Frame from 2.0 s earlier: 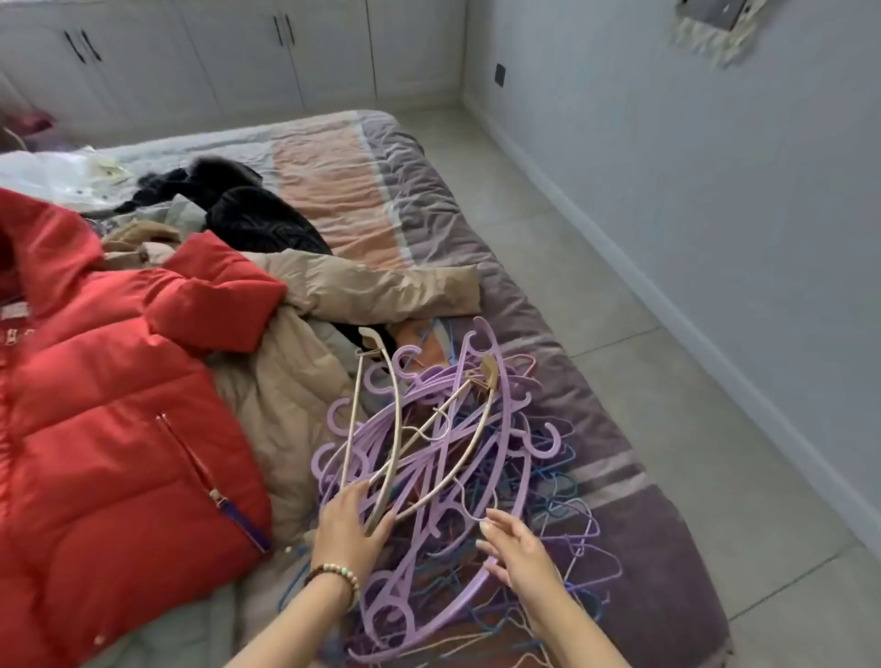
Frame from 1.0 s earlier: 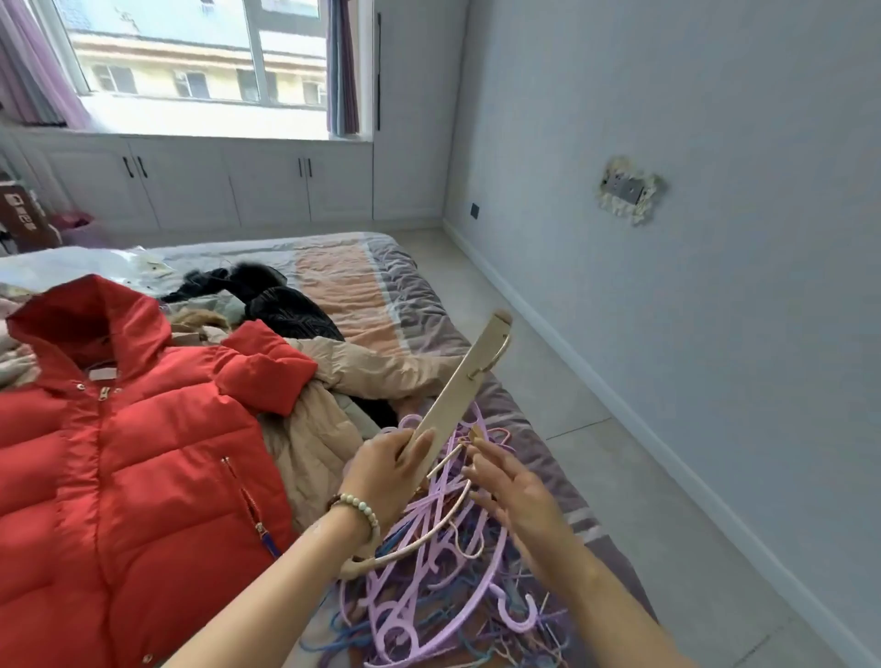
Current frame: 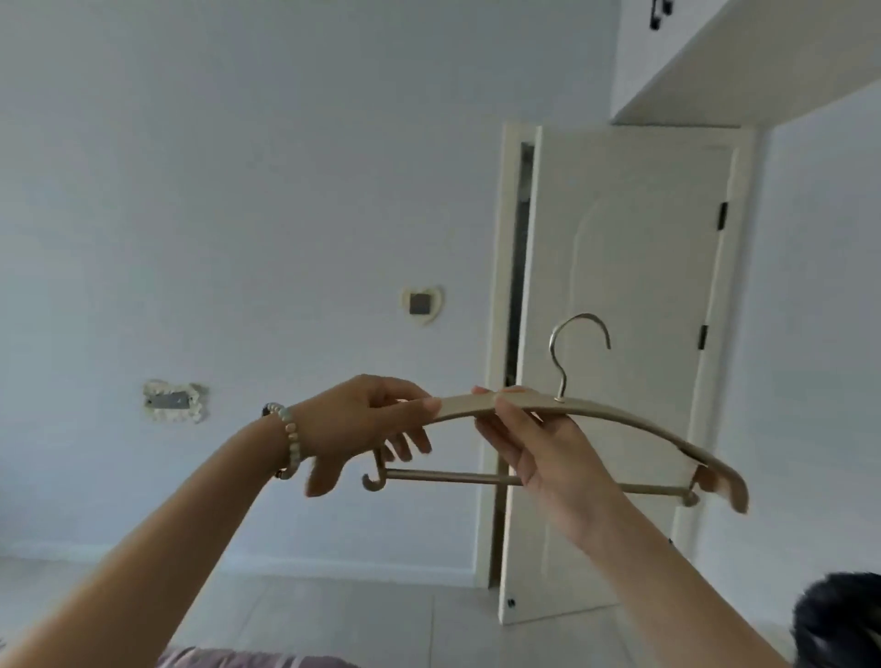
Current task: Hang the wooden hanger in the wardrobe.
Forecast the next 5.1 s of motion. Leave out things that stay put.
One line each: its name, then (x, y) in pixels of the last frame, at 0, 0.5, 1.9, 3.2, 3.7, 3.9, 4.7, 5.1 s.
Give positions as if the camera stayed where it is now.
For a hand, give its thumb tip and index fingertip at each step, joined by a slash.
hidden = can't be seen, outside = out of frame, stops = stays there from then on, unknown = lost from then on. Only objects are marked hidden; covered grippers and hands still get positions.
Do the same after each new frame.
beige wooden hanger: (557, 406) outside outside hidden hidden hidden hidden hidden
left hand: (438, 404)/(443, 422) outside outside (517, 361)/(475, 317) (150, 663)/(123, 642) outside outside outside
right hand: (500, 403)/(486, 401) outside outside (581, 316)/(596, 273) (240, 575)/(268, 527) outside/(215, 637) outside outside

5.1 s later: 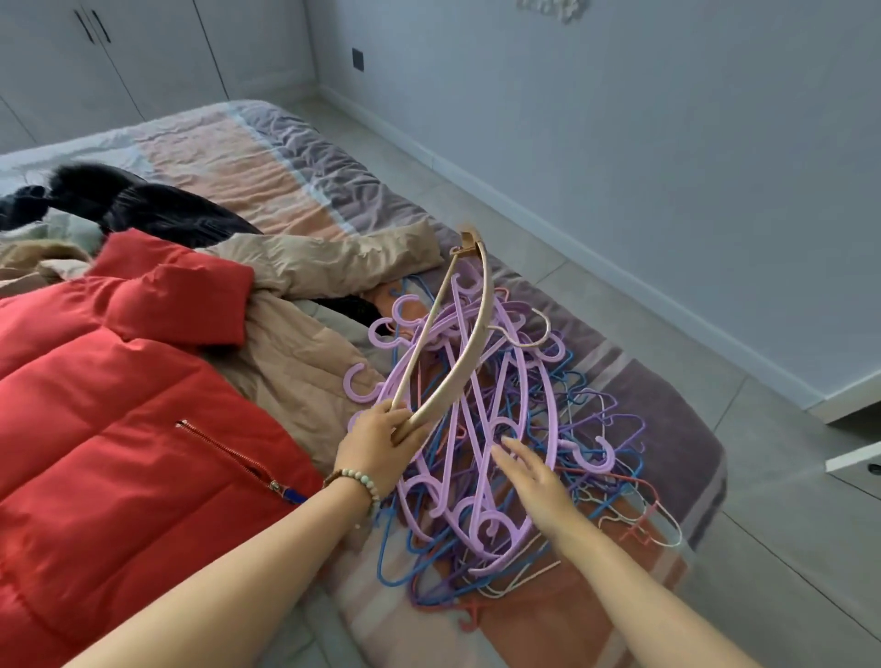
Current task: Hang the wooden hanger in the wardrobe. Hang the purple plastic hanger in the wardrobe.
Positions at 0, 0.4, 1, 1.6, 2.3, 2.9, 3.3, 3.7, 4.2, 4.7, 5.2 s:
beige wooden hanger: (478, 335) outside hidden hidden hidden hidden hidden hidden hidden hidden hidden
left hand: (426, 419)/(412, 436) (803, 163)/(748, 279) unknown
right hand: (491, 444)/(492, 430) outside/(801, 87) unknown

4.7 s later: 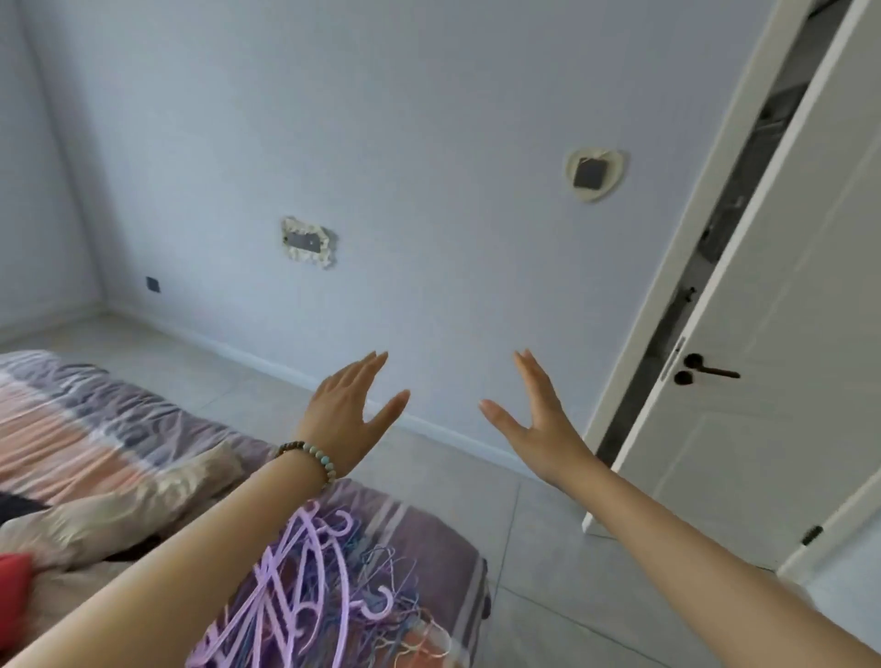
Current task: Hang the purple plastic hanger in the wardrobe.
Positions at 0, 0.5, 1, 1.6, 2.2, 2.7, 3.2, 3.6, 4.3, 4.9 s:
purple plastic hanger: hidden (303, 532) (303, 532) (287, 538) (361, 389) (639, 341) hidden hidden hidden hidden
left hand: (411, 392)/(386, 348) (269, 578)/(250, 549) (275, 612)/(258, 592) (275, 600)/(269, 626) (331, 482)/(332, 484) (470, 311)/(475, 357) outside unknown
right hand: (480, 397)/(513, 345) (324, 603)/(350, 552) (308, 624)/(326, 598) (287, 630)/(294, 613) (368, 464)/(349, 467) (504, 330)/(487, 345) outside unknown

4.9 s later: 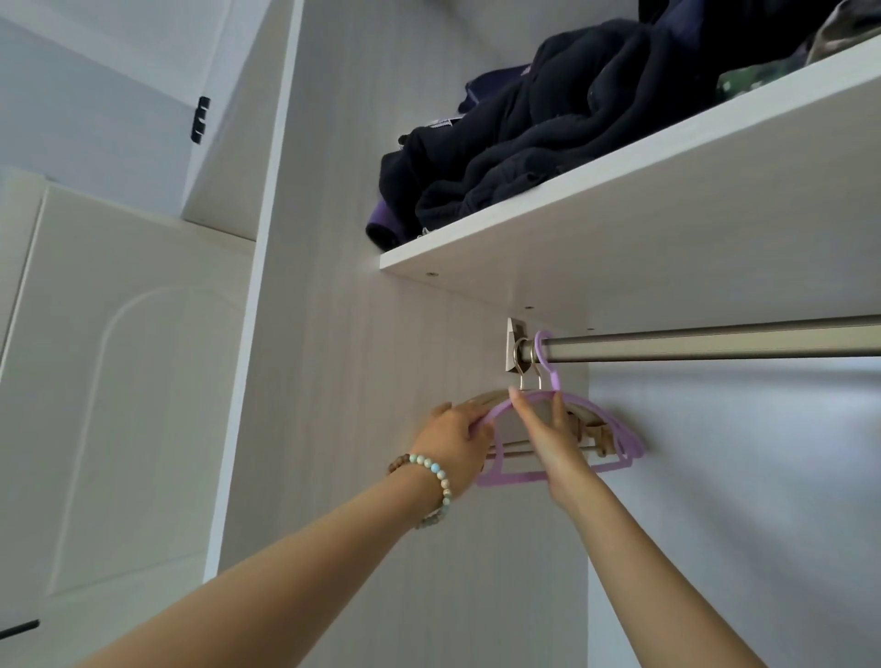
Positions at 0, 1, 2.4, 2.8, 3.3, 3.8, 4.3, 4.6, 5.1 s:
purple plastic hanger: hidden hidden hidden hidden hidden hidden outside outside (382, 397)
left hand: (485, 417)/(502, 408) outside unknown
right hand: (510, 384)/(557, 382) outside/(122, 248) unknown

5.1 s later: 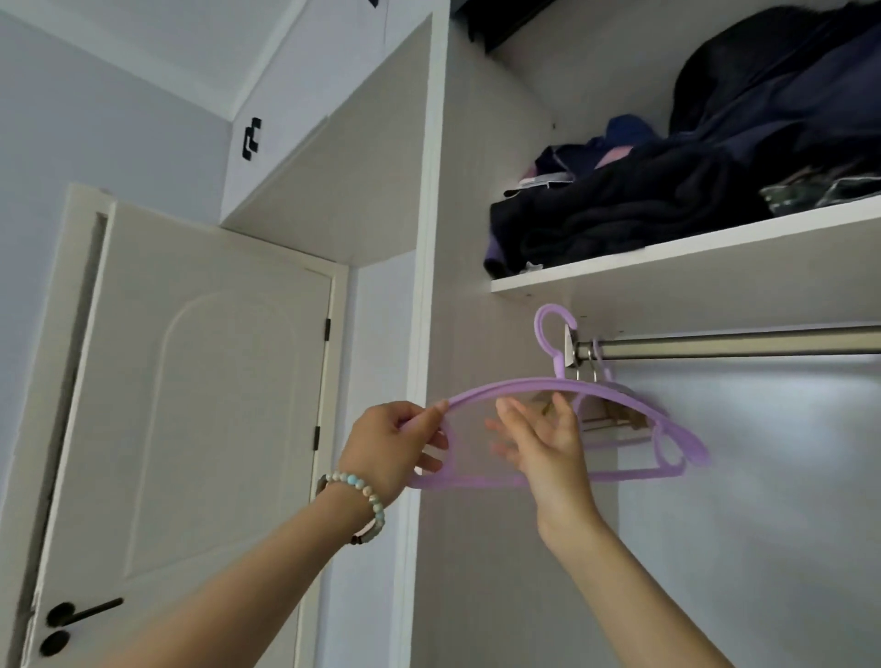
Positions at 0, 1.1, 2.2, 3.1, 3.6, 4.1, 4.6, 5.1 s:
purple plastic hanger: (560, 384) (630, 385) hidden hidden hidden hidden hidden hidden
left hand: (443, 399)/(447, 431) (596, 407)/(595, 384) outside unknown
right hand: (497, 406)/(544, 379) (591, 384)/(600, 381) (158, 361)/(206, 328) unknown

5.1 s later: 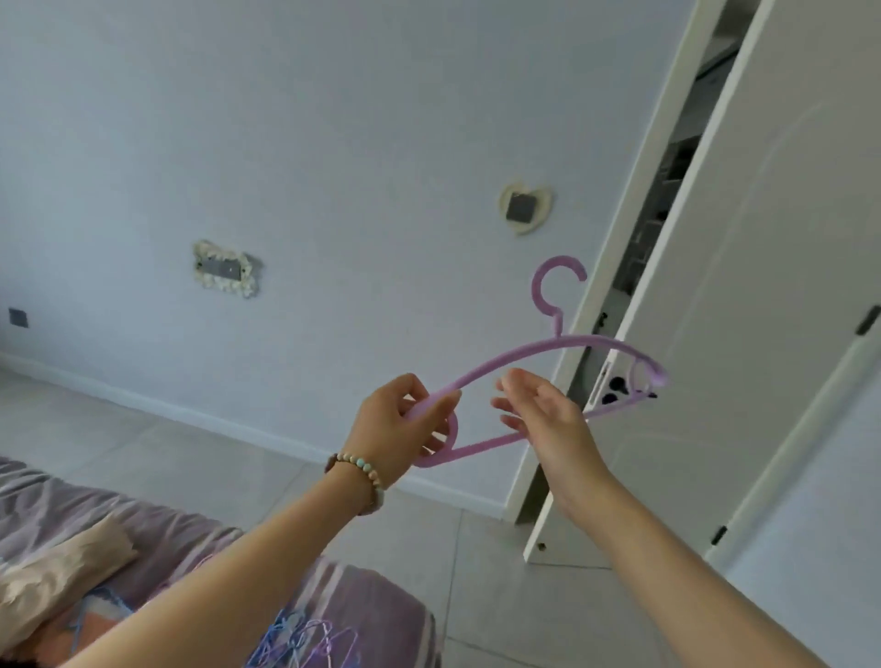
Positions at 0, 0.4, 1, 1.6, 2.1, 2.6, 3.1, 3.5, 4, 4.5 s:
purple plastic hanger: (557, 342) outside hidden hidden hidden hidden hidden hidden hidden hidden
left hand: (457, 390)/(437, 412) outside unknown
right hand: (507, 372)/(498, 367) outside unknown

